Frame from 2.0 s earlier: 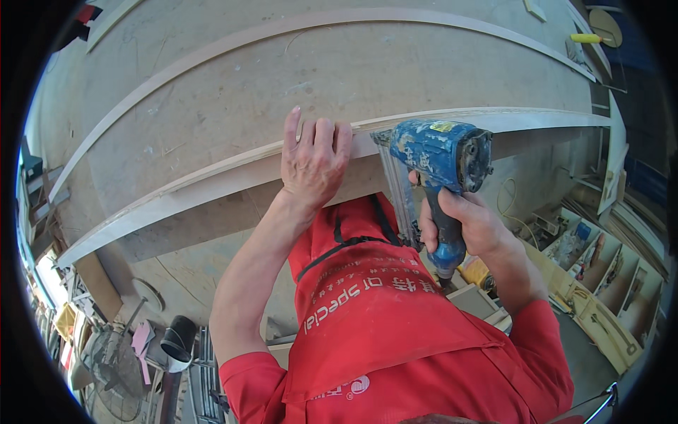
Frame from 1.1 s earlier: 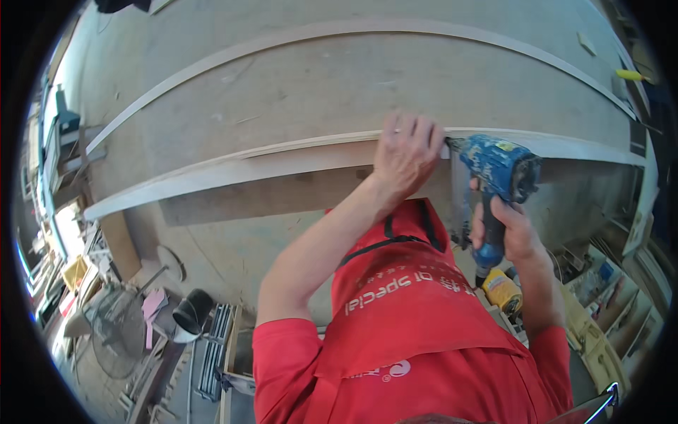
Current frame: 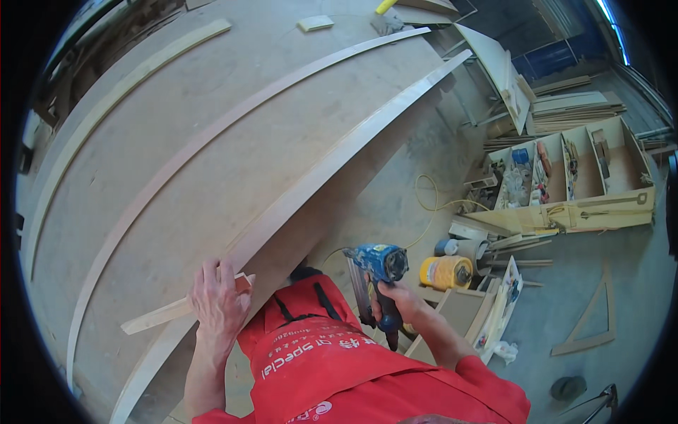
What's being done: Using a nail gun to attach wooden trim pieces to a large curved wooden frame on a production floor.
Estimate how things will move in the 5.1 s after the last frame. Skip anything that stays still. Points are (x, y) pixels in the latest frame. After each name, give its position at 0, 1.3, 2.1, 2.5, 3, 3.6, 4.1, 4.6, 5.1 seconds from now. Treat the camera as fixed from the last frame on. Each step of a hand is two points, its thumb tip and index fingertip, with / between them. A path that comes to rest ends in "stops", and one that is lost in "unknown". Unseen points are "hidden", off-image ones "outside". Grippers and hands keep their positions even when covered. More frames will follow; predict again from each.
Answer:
blue pneumatic nail gun: (376, 270) (469, 97) (478, 91) (467, 76) (492, 46) (491, 43) (494, 46) stops
short thin wooden strip: (185, 305) (311, 253) (279, 159) (269, 127) (269, 127) (269, 127) (397, 30) (429, 25) (468, 39)
left hand: (244, 281)/(229, 262) (427, 104)/(424, 97) (453, 82)/(437, 57) (408, 92)/(397, 73) (464, 53)/(459, 42) (463, 39)/(459, 34) (407, 37)/(400, 33) (428, 26)/(427, 25) (471, 42)/(469, 39)
right hand: (379, 286)/(364, 281) (479, 100)/(466, 109) (485, 95)/(474, 98) (473, 81)/(479, 87) (496, 45)/(489, 52) (496, 43)/(490, 49) (497, 46)/(493, 52) stops

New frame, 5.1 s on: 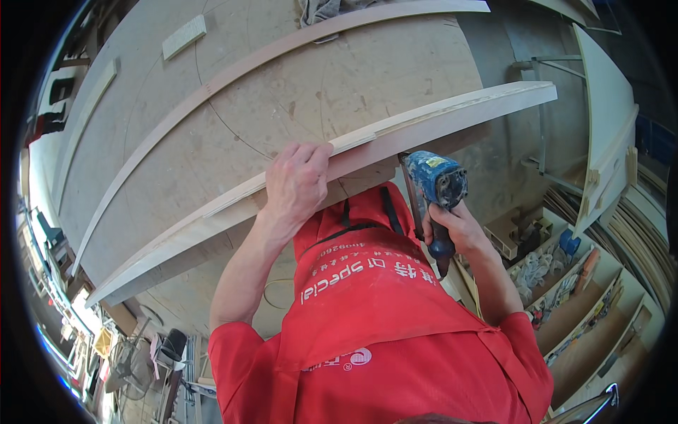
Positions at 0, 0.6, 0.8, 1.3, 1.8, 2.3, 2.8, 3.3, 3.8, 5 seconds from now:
blue pneumatic nail gun: (432, 184) (461, 180) (462, 178) (491, 172) (485, 177) (479, 193) (463, 188) (463, 175) (450, 183) (453, 173)
short thin wooden strip: (307, 160) (327, 167) (332, 167) (357, 160) (354, 163) (333, 179) (316, 193) (325, 190) (310, 198) (323, 177)
left hand: (318, 167)/(326, 153) (382, 163)/(385, 143) (379, 157)/(384, 140) (389, 153)/(399, 133) (388, 159)/(397, 139) (376, 164)/(377, 158) (370, 172)/(367, 170) (384, 166)/(382, 157) (369, 173)/(366, 169) (383, 160)/(379, 156)
right hand: (430, 206)/(420, 202) (459, 204)/(460, 213) (461, 202)/(462, 207) (504, 195)/(500, 194) (500, 201)/(495, 199) (488, 222)/(486, 223) (471, 211)/(466, 221) (468, 199)/(450, 184) (453, 209)/(437, 192) (452, 192)/(437, 187)

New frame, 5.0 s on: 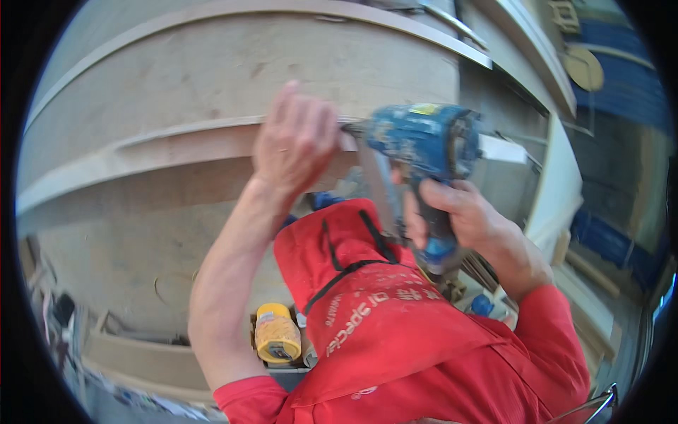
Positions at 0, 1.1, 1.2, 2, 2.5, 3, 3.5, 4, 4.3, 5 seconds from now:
blue pneumatic nail gun: (422, 154) (559, 165) (553, 154) (559, 147) (556, 148) (543, 141) (533, 137) (521, 134) (516, 140) (460, 132)
short thin wooden strip: (228, 122) (335, 56) (323, 47) (360, 42) (344, 48) (323, 50) (303, 61) (294, 62) (286, 69) (71, 121)
left hand: (316, 125)/(313, 117) (372, 99)/(392, 77) (357, 91)/(377, 70) (374, 82)/(394, 67) (363, 88)/(383, 68) (357, 94)/(377, 69) (349, 100)/(369, 76) (342, 98)/(363, 76) (337, 103)/(358, 78) (124, 130)/(116, 108)
right hand: (420, 177)/(388, 176) (564, 173)/(540, 166) (560, 162)/(536, 157) (566, 152)/(545, 150) (561, 153)/(539, 152) (553, 149)/(526, 148) (546, 146)/(512, 147) (535, 145)/(497, 146) (528, 149)/(493, 151) (469, 142)/(424, 143)

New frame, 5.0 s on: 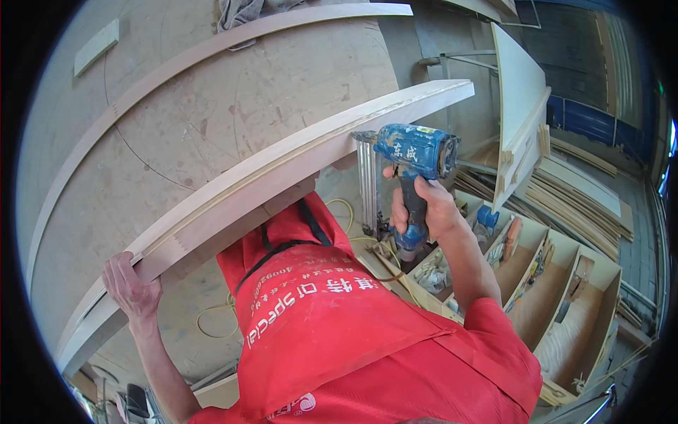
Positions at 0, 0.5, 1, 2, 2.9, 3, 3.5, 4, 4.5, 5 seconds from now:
blue pneumatic nail gun: (412, 161) (404, 169) (505, 108) (433, 147) (411, 161) (409, 163) (274, 248) (226, 275) (227, 275) (211, 285)
short thin wooden strip: (102, 288) (94, 290) (266, 153) (112, 278) (113, 272) (111, 273) (80, 316) (73, 319) (71, 315) (75, 321)
left hand: (145, 261)/(130, 253) (137, 263)/(121, 257) (312, 146)/(306, 130) (159, 246)/(146, 242) (164, 241)/(148, 239) (163, 242)/(148, 239) (113, 293)/(99, 290) (100, 300)/(88, 298) (96, 295)/(87, 292) (99, 301)/(91, 298)
right hand: (420, 176)/(385, 174) (412, 187)/(379, 180) (513, 116)/(489, 117) (442, 158)/(410, 158) (417, 178)/(386, 177) (416, 181)/(386, 178) (276, 279)/(263, 258) (223, 300)/(222, 273) (221, 306)/(224, 278) (208, 318)/(210, 288)

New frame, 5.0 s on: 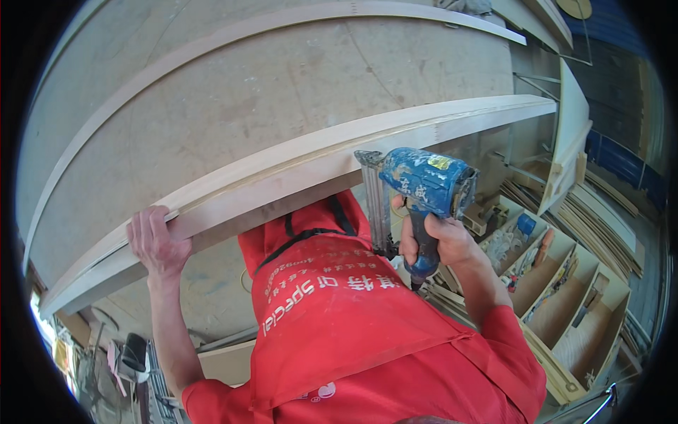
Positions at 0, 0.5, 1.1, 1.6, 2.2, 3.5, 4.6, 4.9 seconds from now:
blue pneumatic nail gun: (426, 189) (388, 202) (276, 250) (225, 266) (203, 279) (110, 311) (100, 325) (98, 324)
short thin wooden strip: (121, 242) (115, 240) (85, 266) (75, 276) (76, 275) (55, 299) (58, 308) (58, 307)
left hand: (171, 218)/(165, 210) (167, 221)/(155, 214) (121, 254)/(110, 243) (106, 262)/(94, 257) (103, 263)/(95, 257) (69, 294)/(63, 289) (71, 298)/(66, 297) (71, 298)/(66, 297)
right hand: (431, 217)/(395, 201) (389, 233)/(359, 213) (269, 278)/(263, 251) (216, 292)/(223, 265) (194, 310)/(204, 278) (108, 325)/(119, 306) (99, 340)/(108, 320) (98, 340)/(107, 321)

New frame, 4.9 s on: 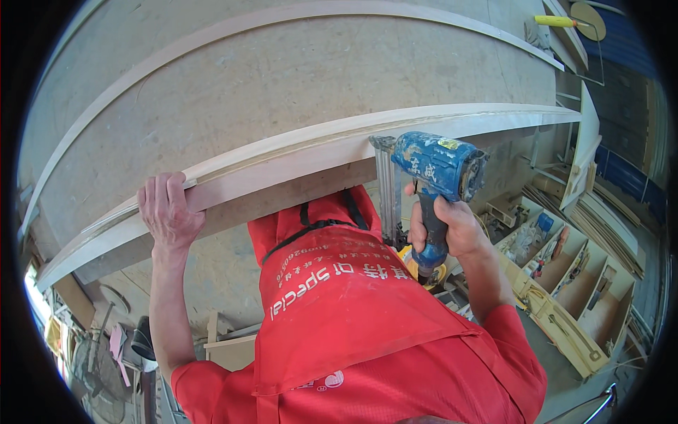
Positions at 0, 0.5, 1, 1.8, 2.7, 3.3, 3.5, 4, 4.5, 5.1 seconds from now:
blue pneumatic nail gun: (433, 173) (386, 181) (336, 201) (148, 264) (107, 280) (79, 299) (81, 297) (56, 293) (58, 297) (70, 300)
short thin wooden strip: (133, 207) (130, 207) (109, 217) (59, 257) (45, 265) (43, 282) (44, 278) hidden hidden (47, 279)
left hand: (187, 188)/(182, 178) (180, 192)/(177, 182) (155, 208)/(146, 197) (80, 249)/(74, 243) (60, 260)/(55, 251) (55, 278)/(50, 272) (56, 274)/(51, 268) (44, 274)/(40, 268) (48, 274)/(43, 271) (58, 278)/(53, 272)
right hand: (440, 199)/(404, 187) (391, 211)/(359, 198) (326, 231)/(319, 212) (141, 284)/(155, 260) (102, 298)/(117, 273) (78, 311)/(87, 294) (79, 309)/(88, 291) (54, 305)/(66, 291) (56, 312)/(65, 296) (69, 313)/(78, 298)

